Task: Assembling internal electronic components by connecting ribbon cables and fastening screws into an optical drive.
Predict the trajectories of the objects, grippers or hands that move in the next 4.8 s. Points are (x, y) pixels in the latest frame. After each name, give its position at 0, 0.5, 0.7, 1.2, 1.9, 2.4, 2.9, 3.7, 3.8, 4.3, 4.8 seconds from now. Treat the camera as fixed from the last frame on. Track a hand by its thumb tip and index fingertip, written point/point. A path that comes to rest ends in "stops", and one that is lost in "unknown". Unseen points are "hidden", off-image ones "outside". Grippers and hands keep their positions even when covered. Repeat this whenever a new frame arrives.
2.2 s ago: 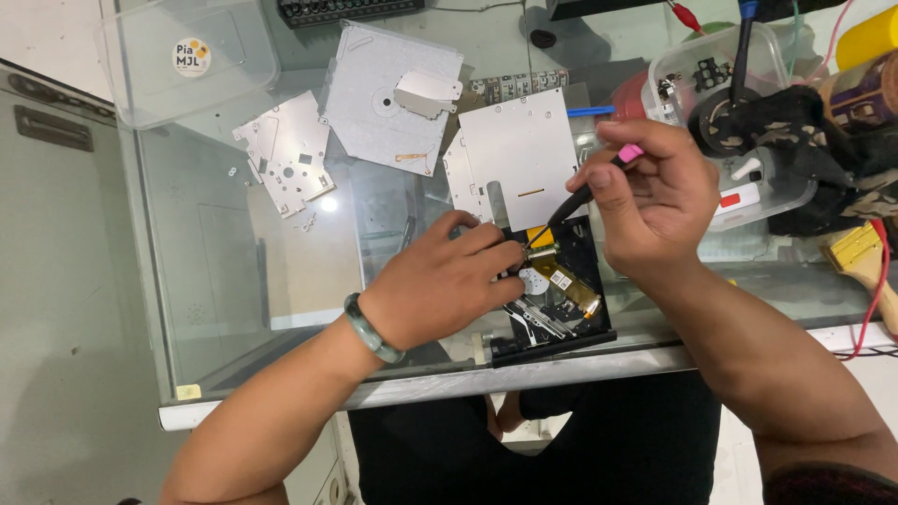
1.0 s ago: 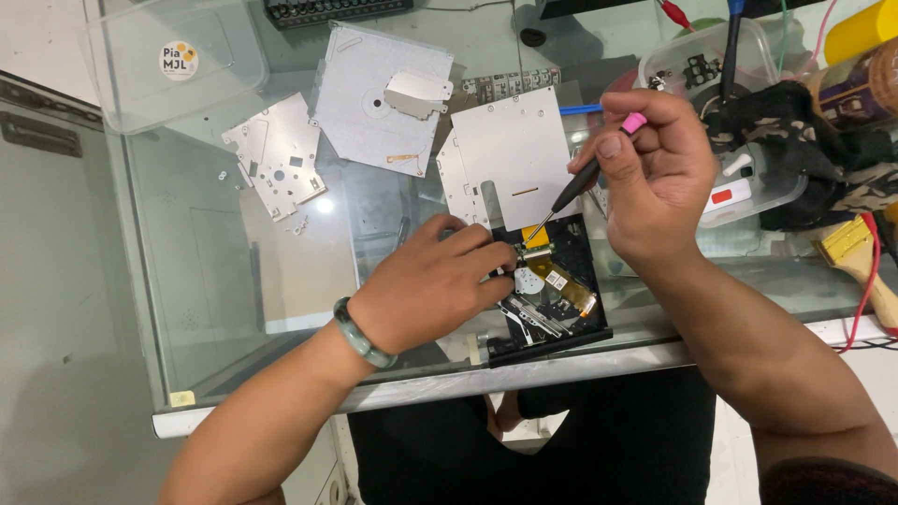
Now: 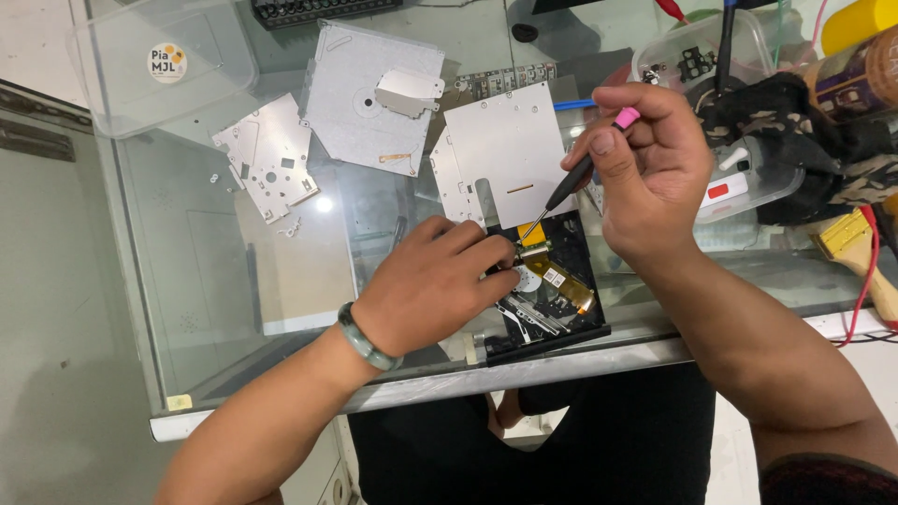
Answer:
black screwdriver with pink cap: (575, 175) (575, 174) (575, 174) (578, 173) (569, 180) (550, 236) (567, 215) (558, 203) (559, 204) (558, 205) (539, 212)
left hand: (485, 267)/(503, 275) (492, 283)/(493, 292) (490, 270)/(488, 292) (488, 283)/(467, 300) (484, 330)/(483, 294) (481, 333)/(484, 292) (477, 336)/(483, 291) (481, 331)/(483, 292) stops
right hand: (601, 128)/(602, 100) (599, 129)/(601, 99) (597, 131)/(600, 100) (599, 127)/(604, 100) (587, 134)/(588, 107) (527, 188)/(513, 185) (543, 250)/(545, 208) (539, 246)/(542, 212) (539, 246)/(543, 212) (532, 233)/(538, 212) (525, 248)/(525, 211)

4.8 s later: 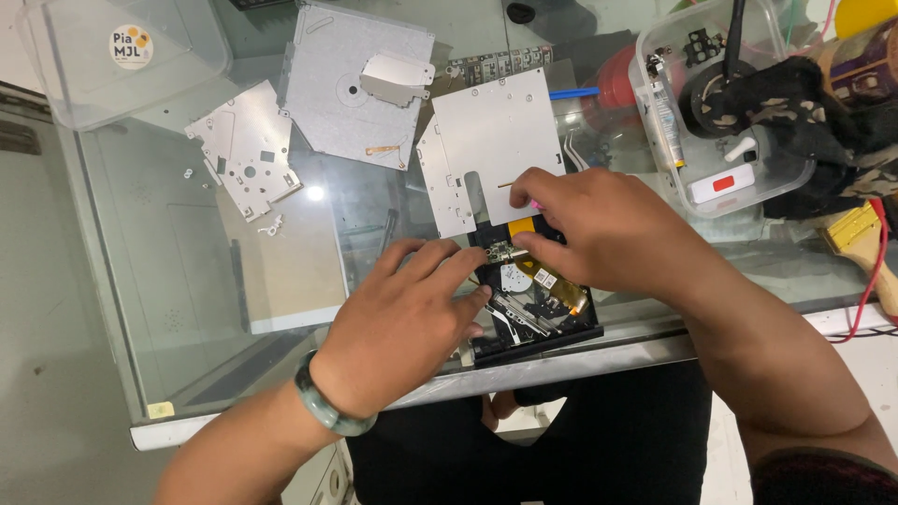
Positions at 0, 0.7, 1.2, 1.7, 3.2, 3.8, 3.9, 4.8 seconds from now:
black screwdriver with pink cap: (537, 208) (535, 221) (534, 231) (530, 221) (511, 215) (511, 214) (512, 211) (515, 188)
left hand: (475, 329)/(475, 295) (475, 333)/(477, 293) (479, 334)/(477, 292) (479, 328)/(481, 289) (481, 348)/(476, 299) stops
right hand: (522, 246)/(522, 206) (541, 237)/(505, 244) (544, 244)/(506, 251) (528, 232)/(483, 187) (504, 180)/(496, 160) (507, 179)/(496, 158) (512, 175)/(498, 152) (529, 149)/(517, 136)

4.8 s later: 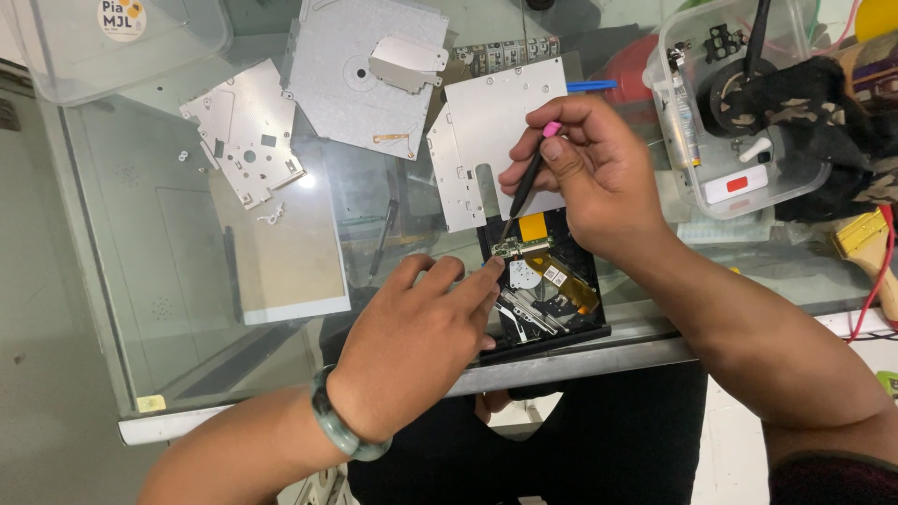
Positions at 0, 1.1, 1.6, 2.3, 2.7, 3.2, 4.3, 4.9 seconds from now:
black screwdriver with pink cap: (528, 181) (525, 186) (520, 189) (502, 228) (496, 265) (474, 260) (572, 166) (607, 117)
left hand: (486, 344)/(483, 292) (482, 354)/(488, 290) (481, 368)/(489, 291) (485, 374)/(487, 293) (483, 371)/(483, 290) (483, 369)/(472, 311) (482, 370)/(486, 293) (482, 371)/(486, 291)
right hand: (545, 141)/(532, 126) (551, 143)/(545, 133) (545, 155)/(544, 139) (528, 215)/(507, 202) (486, 252)/(481, 249) (510, 254)/(504, 257) (585, 153)/(531, 150) (626, 113)/(578, 103)

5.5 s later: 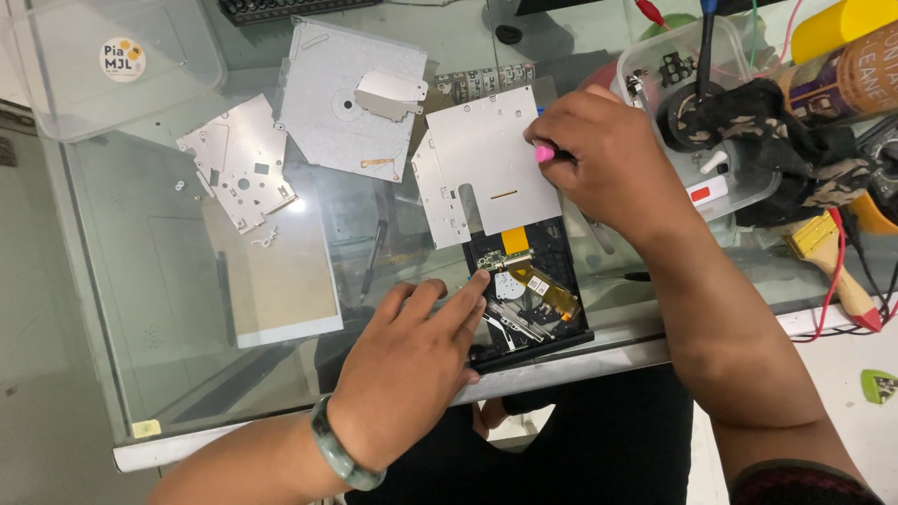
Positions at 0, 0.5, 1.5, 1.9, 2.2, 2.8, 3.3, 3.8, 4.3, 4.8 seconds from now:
black screwdriver with pink cap: (551, 153) (558, 159) (615, 104) (610, 106) (609, 107) (607, 108) (605, 108) (598, 131) (552, 183) (529, 208)
right hand: (553, 144)/(534, 140) (547, 147)/(523, 140) (597, 87)/(613, 96) (590, 89)/(598, 97) (591, 89)/(602, 97) (587, 91)/(600, 99) (585, 91)/(594, 98) (576, 116)/(591, 127) (532, 176)/(539, 177) (511, 204)/(519, 207)

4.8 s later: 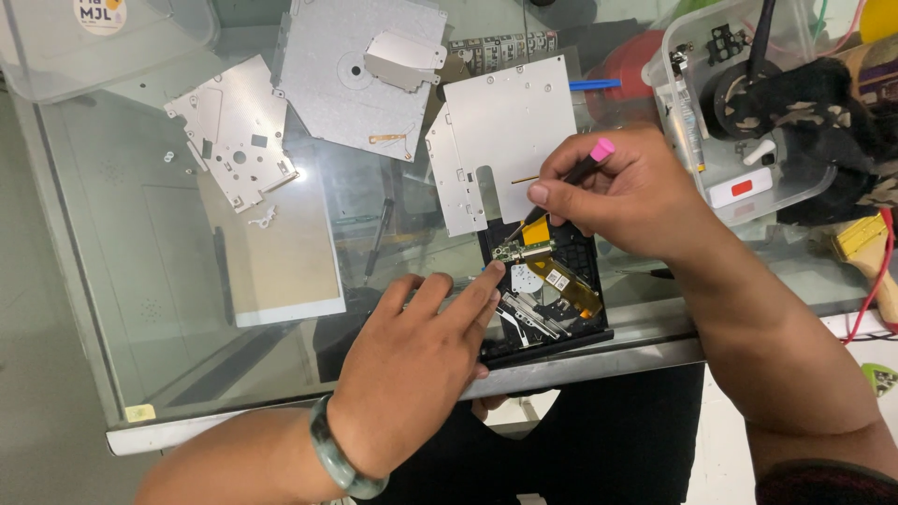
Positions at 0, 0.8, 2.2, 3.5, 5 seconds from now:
left hand: (479, 371)/(487, 295) (480, 369)/(489, 293) (481, 370)/(489, 295) (487, 325)/(483, 305) (520, 271)/(513, 258)
right hand: (533, 191)/(541, 194) (519, 191)/(527, 199) (510, 184)/(563, 207) (506, 174)/(557, 214) (539, 142)/(582, 199)

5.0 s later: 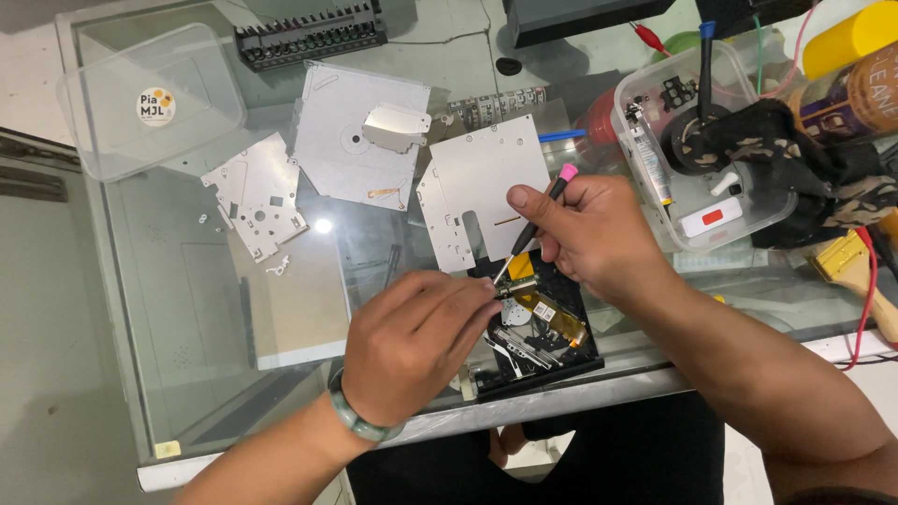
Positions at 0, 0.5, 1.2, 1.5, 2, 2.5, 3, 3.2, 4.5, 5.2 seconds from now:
black screwdriver with pink cap: (533, 224) (551, 204) (530, 306) (518, 310) (511, 293) (508, 292) (504, 303) (508, 309) (516, 301) (496, 290)
small green circuit board with metal cylinder: (514, 286) (511, 284) (493, 288) (493, 287) (489, 290) hidden hidden hidden hidden hidden
left hand: (499, 302)/(489, 291) (477, 293)/(488, 284) (474, 287)/(476, 275) (468, 281)/(472, 278) (467, 280)/(474, 284) (480, 293)/(486, 250) (480, 292)/(477, 236) (480, 293)/(474, 237) (486, 291)/(446, 242) (469, 315)/(466, 300)
right hand: (515, 189)/(558, 236) (548, 170)/(537, 201) (540, 309)/(506, 288) (540, 294)/(523, 302) (515, 288)/(505, 293) (511, 291)/(505, 295) (514, 290)/(499, 287) (511, 291)/(496, 292) (492, 282)/(492, 292) (500, 282)/(501, 286)

